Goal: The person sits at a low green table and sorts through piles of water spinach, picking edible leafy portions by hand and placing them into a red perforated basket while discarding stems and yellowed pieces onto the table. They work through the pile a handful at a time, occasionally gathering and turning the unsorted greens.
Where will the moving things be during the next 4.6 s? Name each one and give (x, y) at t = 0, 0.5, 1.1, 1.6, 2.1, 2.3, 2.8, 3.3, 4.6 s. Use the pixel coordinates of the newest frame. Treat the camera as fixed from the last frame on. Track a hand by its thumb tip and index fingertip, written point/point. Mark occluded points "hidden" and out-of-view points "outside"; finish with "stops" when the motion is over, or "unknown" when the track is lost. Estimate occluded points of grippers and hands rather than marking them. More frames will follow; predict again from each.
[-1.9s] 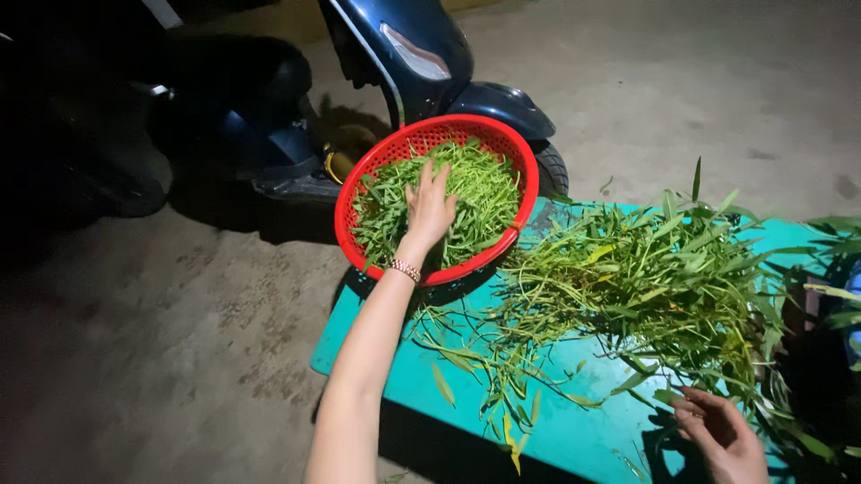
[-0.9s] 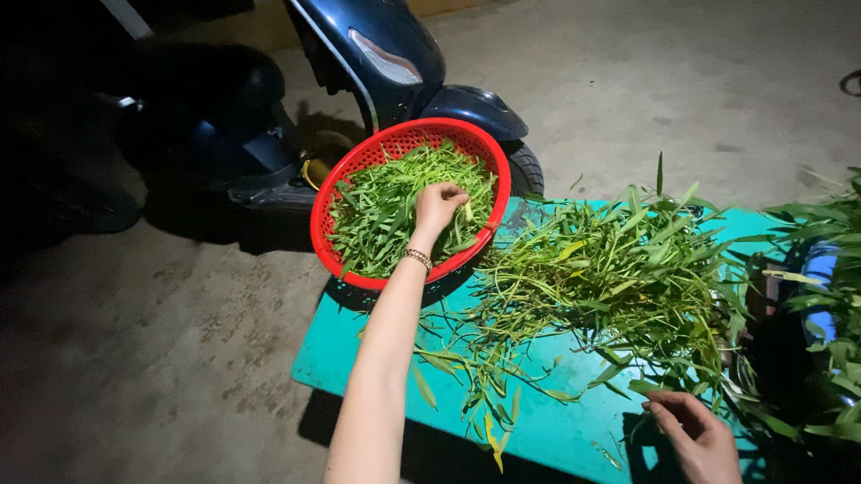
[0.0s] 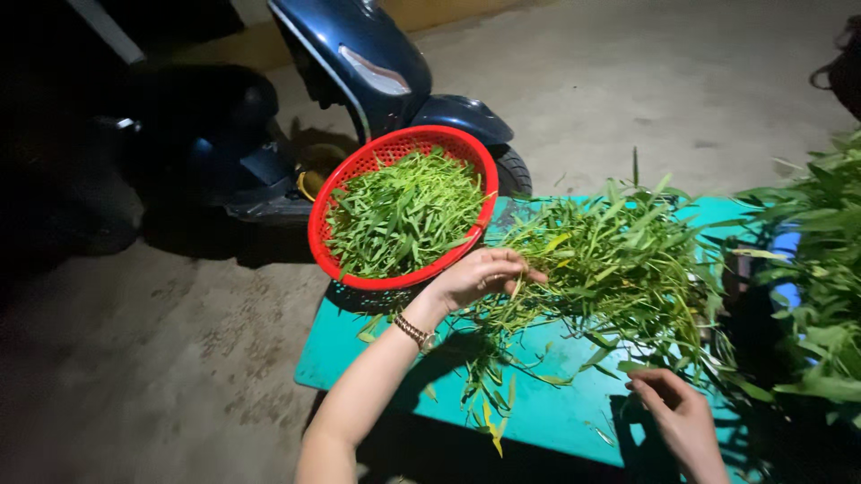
left hand: (515, 265)/(523, 270) (522, 284)/(526, 282) (636, 316)/(633, 316) (526, 304)/(530, 296) (547, 303)/(544, 299) (544, 322)/(539, 318) (503, 356)/(512, 352) (568, 297)/(568, 282) (552, 381)/(570, 365)
right hand: (640, 386)/(633, 377) (625, 370)/(620, 361) (441, 422)/(432, 404) (704, 364)/(681, 359) (673, 368)/(650, 367) (655, 367)/(636, 367) (639, 380)/(632, 377) (639, 380)/(634, 379) (686, 380)/(673, 374)

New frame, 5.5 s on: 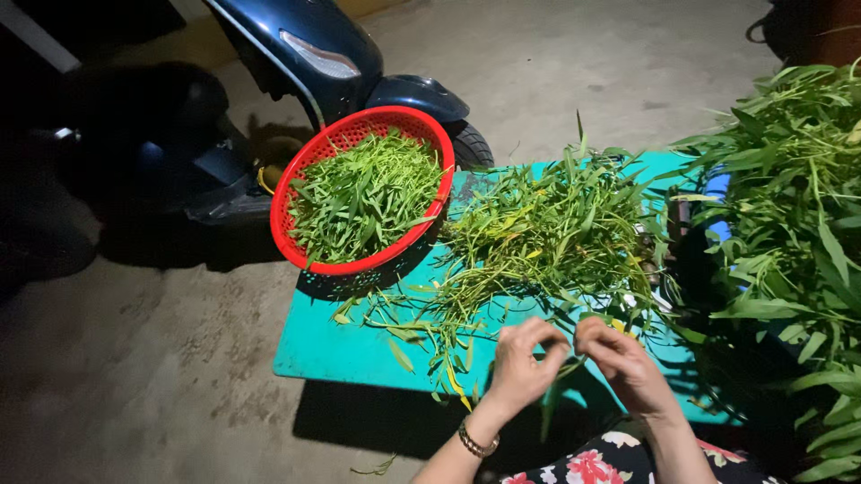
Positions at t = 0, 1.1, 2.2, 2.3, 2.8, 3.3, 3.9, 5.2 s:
handful of leafy water spinach sprigs: (565, 376) (612, 365) (599, 370) (596, 369) (602, 369) (609, 367) (612, 369) (649, 371)
left hand: (562, 346)/(561, 345) (535, 334)/(536, 329) (583, 353)/(575, 342) (586, 358)/(580, 346) (541, 244)/(532, 235) (532, 253)/(539, 241) (587, 338)/(584, 324) (530, 327)/(533, 318)
right hand: (594, 346)/(586, 352) (557, 358)/(551, 331) (631, 319)/(619, 314) (628, 320)/(616, 316) (629, 315)/(618, 315) (636, 309)/(627, 310) (606, 344)/(603, 323) (687, 318)/(678, 320)

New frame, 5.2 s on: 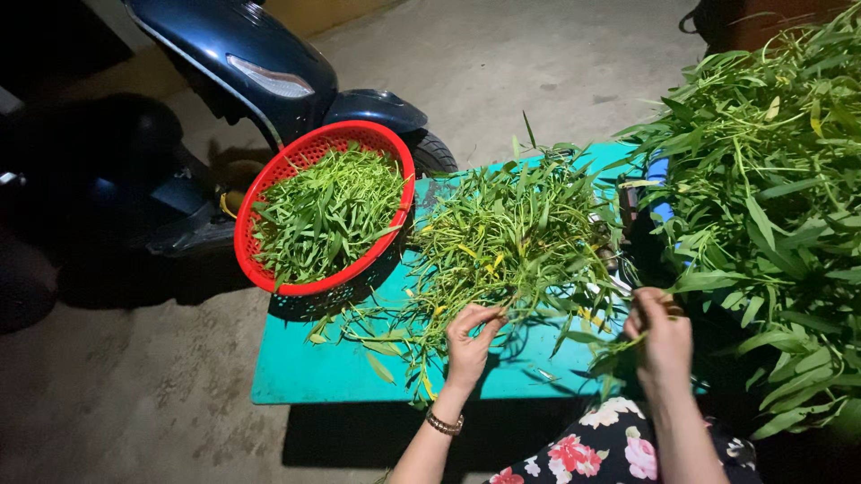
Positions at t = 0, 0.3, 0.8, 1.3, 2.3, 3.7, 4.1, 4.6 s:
handful of leafy water spinach sprigs: (616, 350) (614, 352) (586, 357) (627, 353) (587, 366) (599, 356) (574, 361) (586, 353)
left hand: (501, 321)/(503, 312) (507, 327)/(503, 319) (509, 334)/(509, 326) (469, 315)/(466, 308) (559, 325)/(551, 314) (479, 280)/(474, 278) (517, 317)/(514, 314) (524, 327)/(521, 325)
right hand: (644, 295)/(637, 298) (602, 316)/(598, 306) (552, 359)/(536, 332) (662, 293)/(654, 290) (586, 305)/(582, 306) (601, 296)/(598, 298) (549, 331)/(545, 322) (563, 321)/(562, 316)

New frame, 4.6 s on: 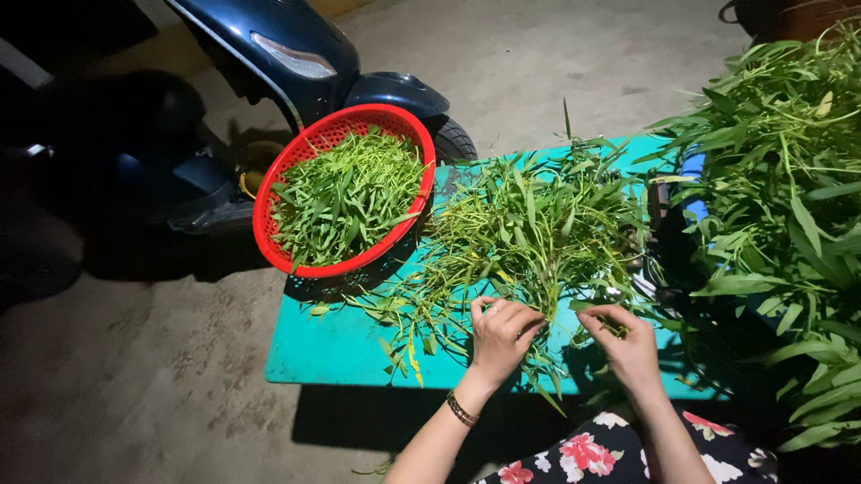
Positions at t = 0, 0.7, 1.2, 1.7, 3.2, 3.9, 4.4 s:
handful of leafy water spinach sprigs: (605, 352) (620, 364) (609, 370) (620, 365) (629, 354) (559, 375) (563, 361)
left hand: (542, 323)/(539, 320) (540, 326)/(537, 309) (565, 338)/(570, 334) (507, 310)/(495, 286) (523, 360)/(521, 346) (513, 360)/(517, 338) (518, 363)/(522, 347)
right hand: (582, 319)/(582, 313) (617, 305)/(606, 301) (595, 316)/(585, 313) (628, 304)/(618, 301) (647, 304)/(639, 305) (539, 372)/(541, 363) (546, 349)/(546, 343)

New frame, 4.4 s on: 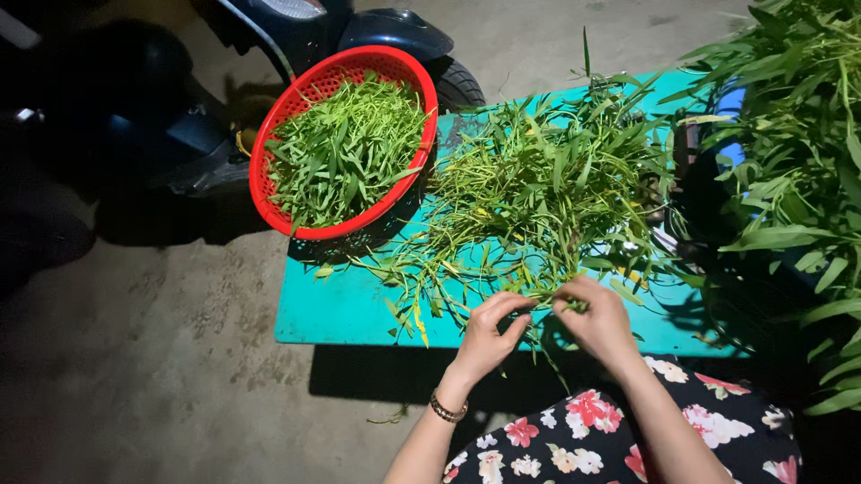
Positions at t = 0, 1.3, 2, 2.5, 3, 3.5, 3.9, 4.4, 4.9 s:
handful of leafy water spinach sprigs: (576, 316) (566, 328) (624, 306) (625, 293) (632, 293) (628, 301) (619, 306) (612, 292) (595, 290)
left hand: (529, 319)/(533, 303) (514, 333)/(510, 321) (509, 321)/(500, 306) (453, 285)/(448, 268) (514, 263)/(507, 261) (489, 261)/(483, 262) (502, 289)/(495, 271) (518, 278)/(515, 273) (524, 282)/(520, 276)
right hand: (558, 305)/(558, 298) (543, 332)/(531, 317) (639, 250)/(638, 251) (649, 248)/(638, 237) (652, 246)/(640, 241) (647, 247)/(631, 245) (627, 249)/(615, 250) (588, 265)/(589, 259) (587, 287)/(575, 264)

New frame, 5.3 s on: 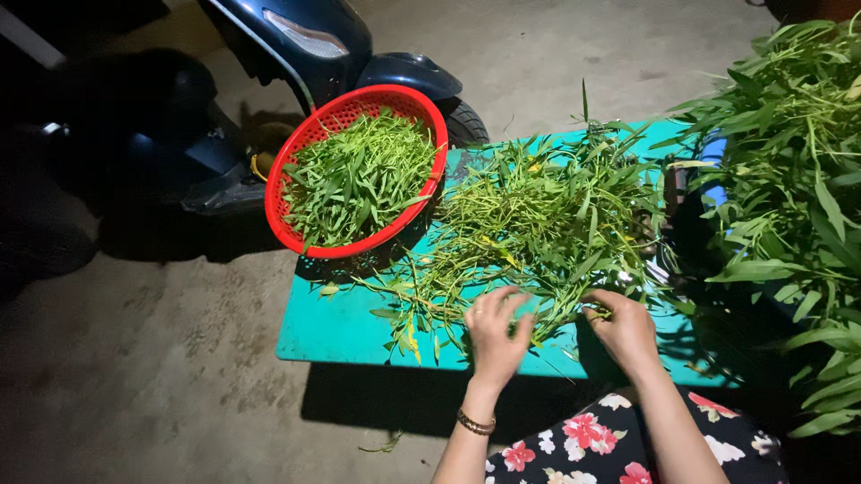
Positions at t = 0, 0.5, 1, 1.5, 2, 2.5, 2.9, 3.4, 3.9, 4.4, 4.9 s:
handful of leafy water spinach sprigs: (599, 320) (593, 317) (607, 322) (601, 318) (598, 337) (616, 341) (613, 348) (717, 349) (625, 346) (630, 352) (646, 358)
left hand: (527, 315)/(524, 295) (460, 292)/(458, 286) (541, 319)/(533, 309) (534, 312)/(532, 307) (540, 322)/(538, 317) (563, 308)/(559, 296) (586, 298)/(581, 295) (540, 321)/(534, 311) (546, 331)/(543, 323) (547, 328)/(548, 316) (609, 331)/(602, 311)
right hand: (584, 310)/(584, 297) (594, 321)/(581, 303) (602, 319)/(588, 289) (590, 310)/(588, 288) (561, 331)/(550, 316) (632, 282)/(625, 278) (613, 291)/(605, 289) (773, 288)/(754, 308) (576, 342)/(562, 312) (628, 296)/(623, 289) (644, 297)/(633, 294)

